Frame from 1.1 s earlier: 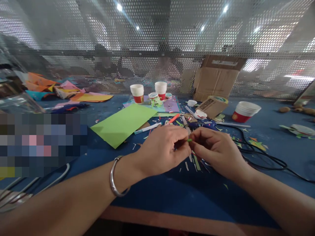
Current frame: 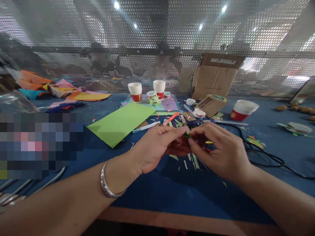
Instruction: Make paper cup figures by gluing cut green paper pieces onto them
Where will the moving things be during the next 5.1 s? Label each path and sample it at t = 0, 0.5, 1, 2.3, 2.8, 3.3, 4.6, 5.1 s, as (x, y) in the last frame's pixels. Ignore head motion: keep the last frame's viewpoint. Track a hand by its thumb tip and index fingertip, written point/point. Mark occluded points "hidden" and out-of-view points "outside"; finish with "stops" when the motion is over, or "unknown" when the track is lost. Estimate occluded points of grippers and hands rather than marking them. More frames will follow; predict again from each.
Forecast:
small stack of green paper cutouts: (188, 135) (188, 134) (188, 133) (187, 137) (186, 132) (186, 135) (177, 166) (174, 167)
left hand: (193, 127)/(190, 141) (192, 129)/(190, 140) (199, 138)/(189, 140) (190, 142)/(185, 146) (189, 137)/(184, 145) (187, 139)/(187, 139) (164, 155)/(168, 138) (164, 147)/(170, 136)
right hand: (192, 139)/(191, 139) (193, 138)/(190, 137) (193, 138)/(191, 136) (192, 139)/(190, 144) (189, 136)/(189, 141) (191, 139)/(191, 145) (186, 164)/(185, 169) (183, 157)/(180, 161)

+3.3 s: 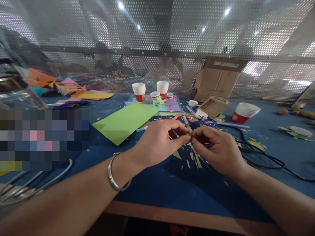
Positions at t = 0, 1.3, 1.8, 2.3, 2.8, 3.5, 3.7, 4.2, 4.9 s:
paper cup turtle with red shell lines: hidden (167, 142) (168, 138) (182, 136) (185, 132) (182, 124) (182, 124) (181, 121) (182, 126)
small stack of green paper cutouts: (190, 134) (180, 164) (177, 166) stops
left hand: (191, 138)/(190, 138) (168, 153)/(172, 137) (167, 146)/(174, 135) (175, 139)/(191, 130) (193, 139)/(186, 126) (187, 125)/(187, 121) (188, 124)/(187, 121) (192, 124)/(187, 121) (191, 127)/(189, 127)
right hand: (194, 139)/(194, 144) (189, 163)/(188, 168) (186, 155)/(183, 160) (188, 134)/(187, 133) (191, 133)/(189, 130) (194, 132)/(194, 129) (194, 132)/(193, 130) (193, 131)/(195, 131) (192, 133)/(194, 131)

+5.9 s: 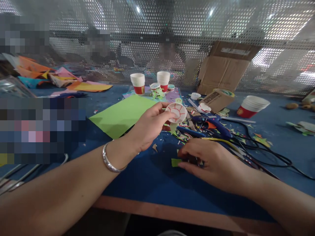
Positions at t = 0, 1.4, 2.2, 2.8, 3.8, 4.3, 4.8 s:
paper cup turtle with red shell lines: (176, 113) (175, 115) (167, 107) (169, 114) (171, 114) (172, 113) (169, 114)
blue hot glue gun: (212, 123) (212, 123) (212, 123) (229, 103) (274, 67) (278, 79) (242, 103)
left hand: (177, 114)/(178, 110) (174, 115)/(179, 111) (166, 109)/(170, 104) (167, 116)/(169, 113) (170, 114)/(171, 114) (170, 113)/(171, 115) (170, 112)/(167, 119)
right hand: (181, 162)/(180, 161) (198, 136)/(194, 135) (213, 125)/(218, 125) (232, 107)/(237, 106) (263, 88)/(257, 90) (249, 95)/(245, 100) (216, 123)/(225, 136)

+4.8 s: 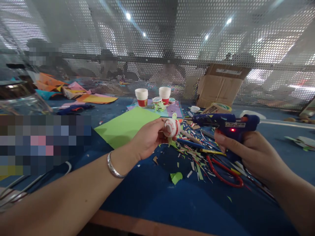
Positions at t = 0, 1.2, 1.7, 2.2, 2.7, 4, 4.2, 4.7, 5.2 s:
blue hot glue gun: (229, 125) (224, 131) (225, 131) (225, 131) (223, 129) (223, 134) (223, 134) (222, 133) (221, 132)
left hand: (171, 126)/(169, 132) (171, 125)/(168, 133) (170, 124)/(169, 132) (171, 126)/(169, 132) (170, 124)/(167, 133) (169, 126)/(174, 128) stops
right hand: (214, 137)/(224, 150) (209, 140)/(204, 143) (210, 142)/(208, 146) (209, 141)/(209, 147) (209, 140)/(211, 147) (210, 143)/(222, 158) (211, 142)/(218, 155) (210, 141)/(217, 152) unknown

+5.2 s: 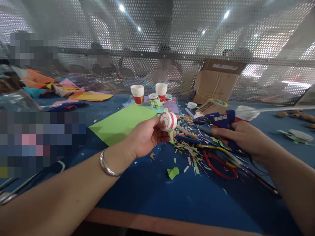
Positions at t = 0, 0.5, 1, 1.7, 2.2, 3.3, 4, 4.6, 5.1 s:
paper cup turtle with red shell lines: (168, 121) (169, 124) (169, 125) (170, 126) (172, 135) (176, 141) (177, 140) (172, 129) (172, 130)
blue hot glue gun: (216, 127) (215, 127) (209, 131) stops
small green paper leg piece: hidden hidden hidden hidden (185, 144) (185, 142) (187, 142) (184, 128) (185, 130)
left hand: (165, 124)/(170, 122) (164, 123)/(168, 126) (164, 122)/(168, 127) (164, 122)/(169, 129) (172, 126)/(173, 136) (175, 132)/(176, 141) (174, 131)/(179, 140) (171, 122)/(168, 131) (171, 124)/(168, 132)

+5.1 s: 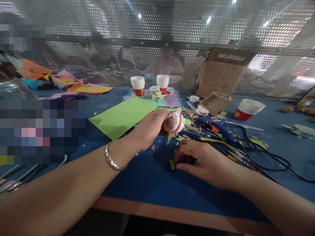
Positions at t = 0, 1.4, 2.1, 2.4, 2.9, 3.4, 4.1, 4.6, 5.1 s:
paper cup turtle with red shell lines: (174, 123) (173, 122) (174, 122) (173, 123) (174, 125) (179, 129) (179, 129) (179, 129) (176, 126)
small green paper leg piece: hidden hidden hidden hidden (188, 146) (185, 141) (185, 138) stops
left hand: (172, 116)/(169, 124) (173, 113)/(172, 123) (173, 114)/(172, 123) (173, 113)/(171, 123) (174, 118)/(170, 126) (179, 123)/(175, 131) (178, 123)/(178, 132) (179, 124)/(178, 132) (178, 116)/(175, 128)
right hand: (179, 164)/(178, 166) (179, 169)/(178, 166) (180, 170)/(181, 173) (181, 170)/(182, 174) (189, 144)/(191, 148) (187, 140)/(189, 144) (188, 139)/(190, 142) (188, 140)/(190, 142) (193, 134)/(195, 135)

